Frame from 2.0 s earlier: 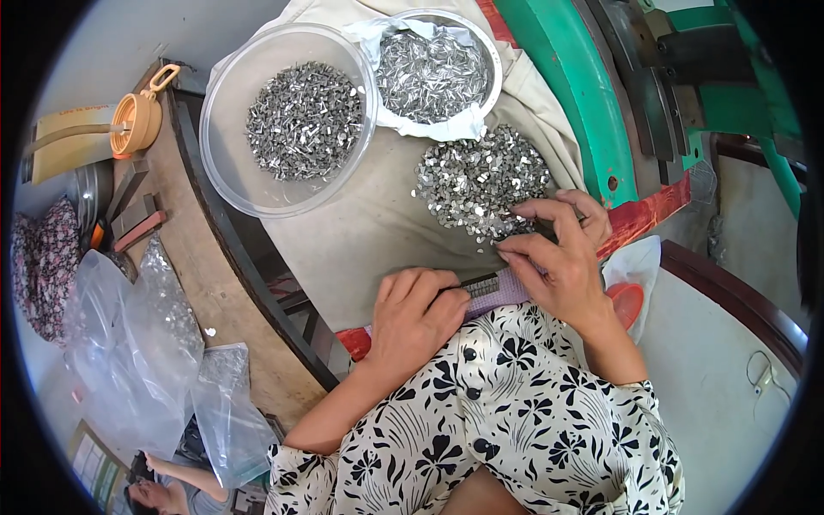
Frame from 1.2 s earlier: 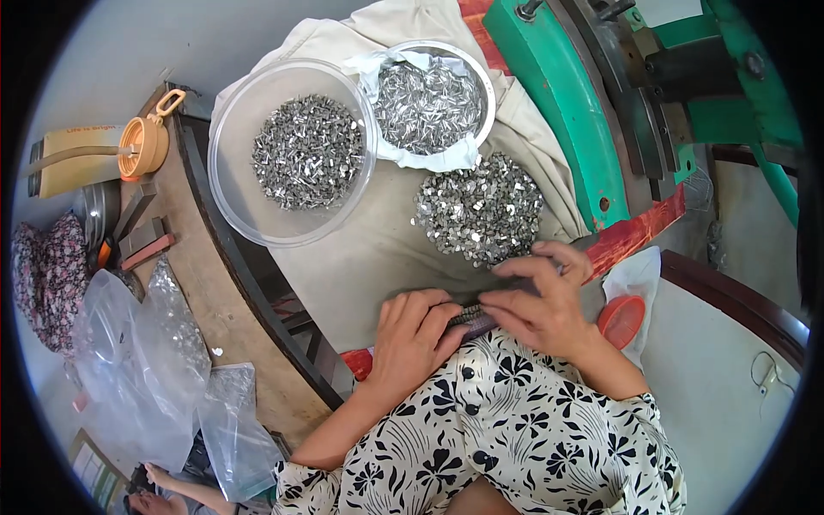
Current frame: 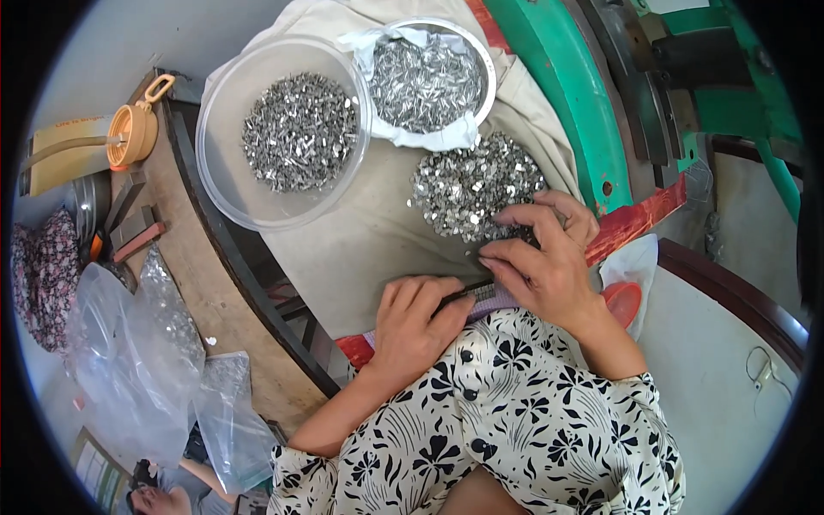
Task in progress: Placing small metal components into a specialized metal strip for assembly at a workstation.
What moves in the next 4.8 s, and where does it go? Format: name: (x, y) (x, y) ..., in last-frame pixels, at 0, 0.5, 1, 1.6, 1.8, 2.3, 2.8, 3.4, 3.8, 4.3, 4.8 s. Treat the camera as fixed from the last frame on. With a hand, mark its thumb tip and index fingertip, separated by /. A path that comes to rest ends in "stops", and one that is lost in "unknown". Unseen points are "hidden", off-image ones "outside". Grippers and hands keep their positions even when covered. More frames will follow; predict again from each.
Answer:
slotted dark metal strip: (466, 296) (464, 299) (467, 294) (474, 293) (472, 292) (470, 293) (472, 292) (470, 293) (457, 298) (450, 298) (448, 286)
left hand: (459, 313)/(464, 299) (461, 315)/(455, 296) (461, 308)/(461, 297) (471, 301)/(468, 292) (469, 304)/(465, 293) (468, 309)/(464, 295) (473, 307)/(473, 292) (468, 309)/(465, 292) (428, 324)/(419, 302) (405, 328)/(400, 308) (400, 312)/(397, 289)
right hand: (493, 262)/(492, 253) (482, 262)/(488, 255) (506, 278)/(504, 270) (491, 255)/(492, 247) (501, 282)/(507, 276) (508, 260)/(504, 252) (498, 264)/(500, 258) (506, 303)/(503, 291) (506, 303)/(501, 296) (499, 299)/(495, 280) (501, 289)/(499, 275)

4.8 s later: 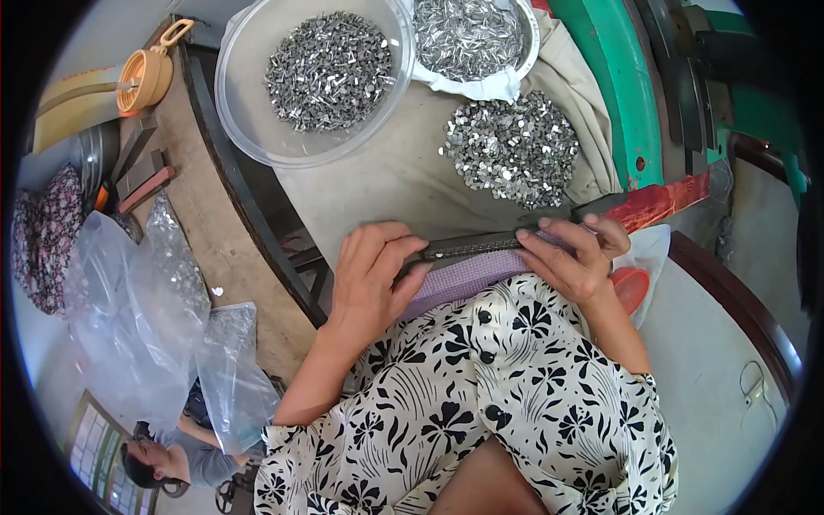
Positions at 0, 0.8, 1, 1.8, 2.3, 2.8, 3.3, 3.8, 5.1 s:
small bunch of thin metal pins: hidden hidden hidden hidden hidden hidden hidden (471, 69) (490, 18)
left hand: (419, 267)/(418, 242) (419, 266)/(419, 242) (429, 273)/(422, 245) (433, 272)/(420, 248) (430, 270)/(422, 248) (430, 268)/(422, 246) (434, 266)/(423, 243) (441, 260)/(442, 249) (478, 45)/(470, 17)
right hand: (523, 254)/(523, 238) (519, 252)/(527, 227) (517, 255)/(524, 230) (522, 252)/(526, 228) (519, 258)/(528, 232) (524, 260)/(538, 236) (559, 162)/(566, 142) (499, 67)/(489, 64) (498, 11)/(486, 20)

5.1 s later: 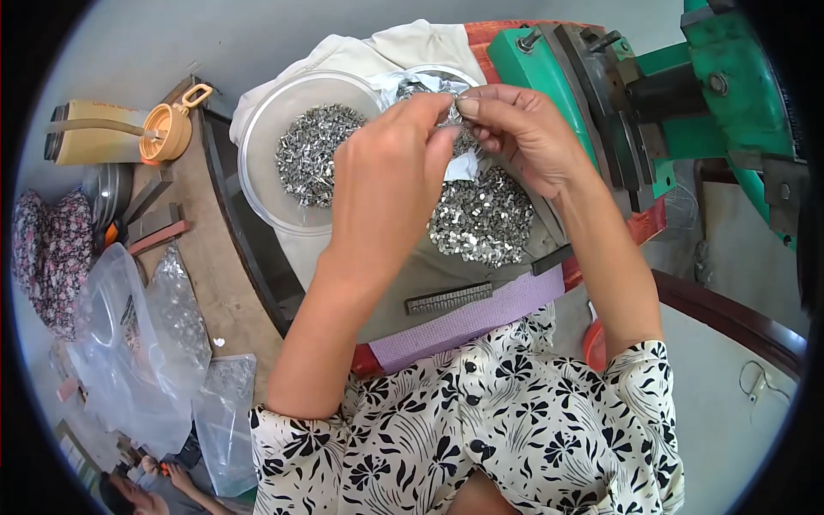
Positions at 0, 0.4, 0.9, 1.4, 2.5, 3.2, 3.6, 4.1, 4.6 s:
small bunch of thin metal pins: (453, 109) (459, 100) (459, 107) (456, 94) (437, 265) (431, 286) (404, 302) stops
left hand: (444, 134)/(438, 111) (443, 109)/(439, 96) (440, 109)/(437, 105) (442, 108)/(438, 97) (422, 324)/(418, 297) (407, 328)/(395, 312) stops
right hand: (460, 102)/(451, 109) (465, 95)/(451, 102) (463, 102)/(444, 109) (457, 88)/(449, 99) (451, 260)/(446, 257) (437, 288)/(441, 279) (414, 305)/(416, 297) (414, 310)/(417, 299) (419, 311)/(417, 297)

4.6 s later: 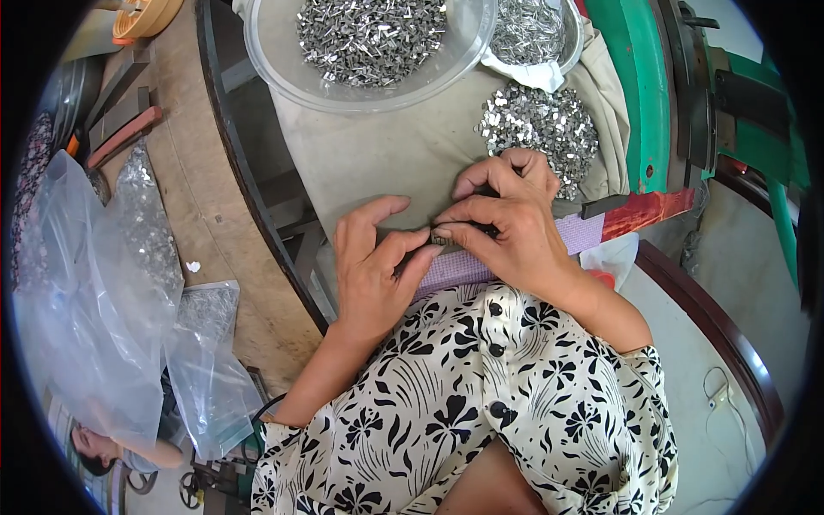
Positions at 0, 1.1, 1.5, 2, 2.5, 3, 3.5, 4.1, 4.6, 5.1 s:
small bunch of thin metal pins: (434, 229) (456, 225) (464, 224) (478, 218) (463, 223) (481, 220) (480, 219) (468, 220) (462, 223) (454, 226)
right hand: (447, 238)/(448, 220) (468, 233)/(470, 221) (475, 232)/(475, 217) (490, 227)/(487, 216) (476, 230)/(480, 216) (494, 230)/(491, 215) (491, 230)/(491, 215) (485, 231)/(484, 217) (479, 231)/(482, 216) (470, 233)/(482, 213)

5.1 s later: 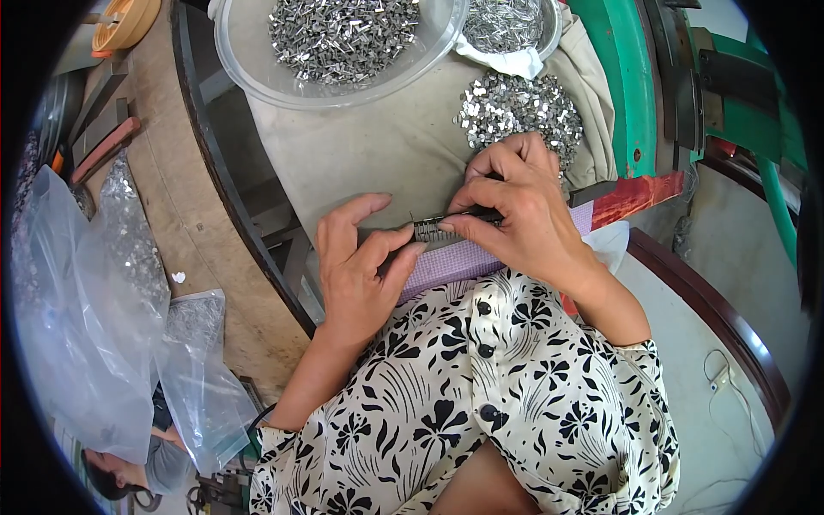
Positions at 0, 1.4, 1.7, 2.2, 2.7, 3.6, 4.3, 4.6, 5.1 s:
small bunch of thin metal pins: (439, 221) (472, 214) (465, 212) (427, 222) (490, 211) (465, 204) (508, 205) (491, 212) hidden
right hand: (456, 228)/(466, 207) (487, 223)/(488, 210) (481, 223)/(478, 205) (448, 226)/(446, 212) (502, 218)/(505, 207) (482, 212)/(477, 197) (518, 207)/(524, 198) (506, 219)/(509, 208) (515, 234)/(518, 207)

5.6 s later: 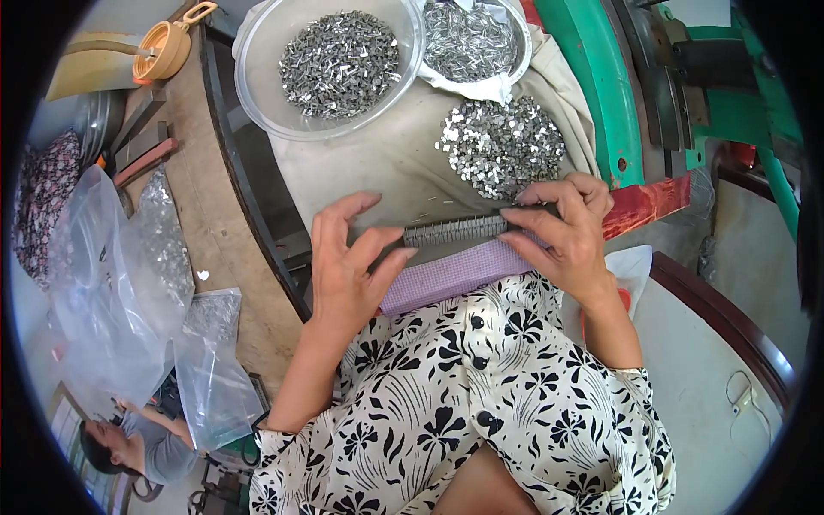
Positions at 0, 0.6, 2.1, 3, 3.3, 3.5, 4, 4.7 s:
left hand: (403, 255)/(390, 232) (398, 252)/(388, 235) (424, 207)/(421, 199) (429, 223)/(431, 211) (455, 229)/(453, 214) (459, 232)/(458, 219) (383, 272)/(372, 256) (404, 272)/(395, 249)
right hand: (509, 239)/(512, 216) (460, 210)/(464, 200) (520, 223)/(519, 213) (486, 231)/(484, 213) (480, 220)/(479, 208) (497, 222)/(497, 211) (507, 239)/(512, 230) (587, 220)/(589, 205)

